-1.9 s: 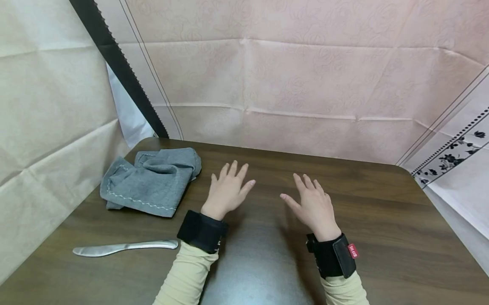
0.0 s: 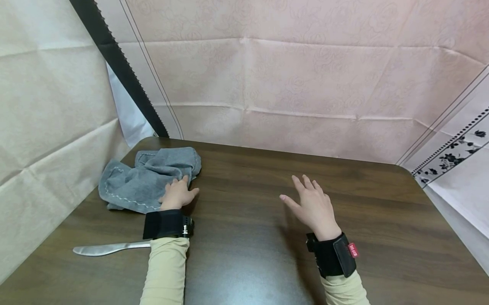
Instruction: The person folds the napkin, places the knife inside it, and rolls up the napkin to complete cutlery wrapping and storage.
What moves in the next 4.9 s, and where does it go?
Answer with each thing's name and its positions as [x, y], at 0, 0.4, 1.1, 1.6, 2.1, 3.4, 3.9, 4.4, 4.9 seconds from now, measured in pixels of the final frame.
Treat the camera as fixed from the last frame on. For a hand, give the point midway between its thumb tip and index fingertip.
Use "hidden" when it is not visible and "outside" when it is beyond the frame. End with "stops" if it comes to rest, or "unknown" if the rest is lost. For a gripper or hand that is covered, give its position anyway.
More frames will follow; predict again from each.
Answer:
gray cloth napkin with white stitching: [151, 179] [151, 179] [163, 179] [179, 179] [195, 179] [240, 187] [251, 191] [263, 193] [269, 196]
left hand: [190, 182] [196, 185] [209, 188] [225, 192] [237, 197] [275, 226] [288, 234] [284, 242] [278, 234]

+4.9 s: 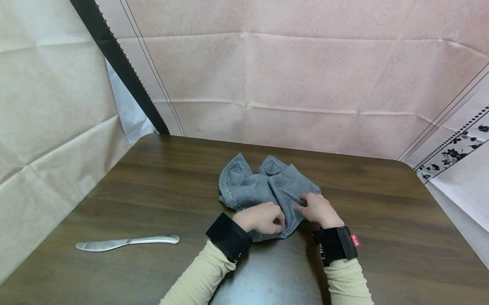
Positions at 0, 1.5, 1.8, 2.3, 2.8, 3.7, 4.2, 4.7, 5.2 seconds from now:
gray cloth napkin with white stitching: [269, 191] [271, 195] [273, 199] [275, 199] [259, 182] [277, 180] [282, 192] [281, 191] [276, 190]
left hand: [278, 230] [247, 195] [255, 192] [262, 200] [285, 205] [282, 179] [269, 180] [242, 171] [220, 165]
right hand: [296, 204] [269, 230] [291, 192] [306, 198] [284, 185] [289, 188] [317, 182] [325, 181] [337, 182]

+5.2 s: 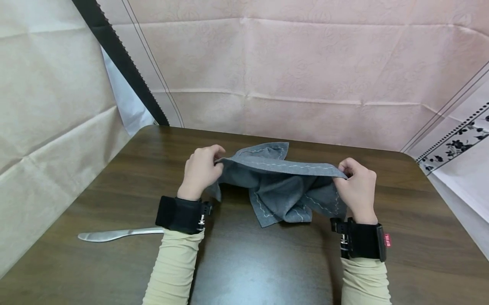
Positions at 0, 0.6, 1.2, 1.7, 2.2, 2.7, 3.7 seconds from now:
gray cloth napkin with white stitching: [278, 181] [275, 180] [263, 183] [264, 184] [267, 185] [276, 188] [267, 202]
left hand: [221, 157] [201, 150] [189, 148] [193, 148] [195, 149] [192, 161] [252, 180]
right hand: [340, 173] [341, 180] [335, 189] [313, 204] [340, 207] [384, 198] [293, 189]

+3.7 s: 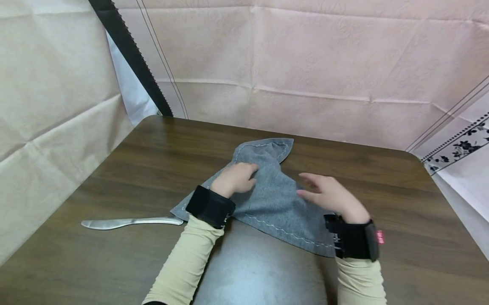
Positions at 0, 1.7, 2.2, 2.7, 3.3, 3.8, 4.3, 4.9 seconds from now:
gray cloth napkin with white stitching: [270, 197] [266, 193] [267, 197] [267, 202] [267, 205] [276, 207] [284, 207] [291, 210]
right hand: [297, 184] [288, 167] [315, 170] [312, 176] [282, 198] [300, 199] [321, 199] [350, 200]

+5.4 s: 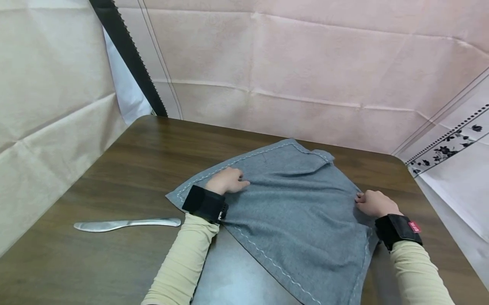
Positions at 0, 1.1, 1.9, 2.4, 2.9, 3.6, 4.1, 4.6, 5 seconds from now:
gray cloth napkin with white stitching: [290, 212] [292, 215] [285, 213] [279, 213] [281, 213] [282, 213] [280, 212] [281, 212] [289, 210]
left hand: [245, 180] [233, 215] [244, 174] [237, 173] stops
right hand: [354, 203] [334, 197] unknown

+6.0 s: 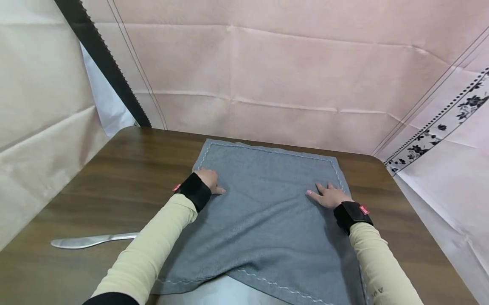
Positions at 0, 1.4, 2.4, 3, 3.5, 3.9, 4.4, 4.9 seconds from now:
left hand: [218, 185] [233, 226] [223, 272] [232, 220] [242, 210] [217, 204] [214, 208] [184, 213]
right hand: [311, 189] [281, 234] [290, 279] [286, 216] [282, 214] [316, 215] [318, 220] [320, 220]

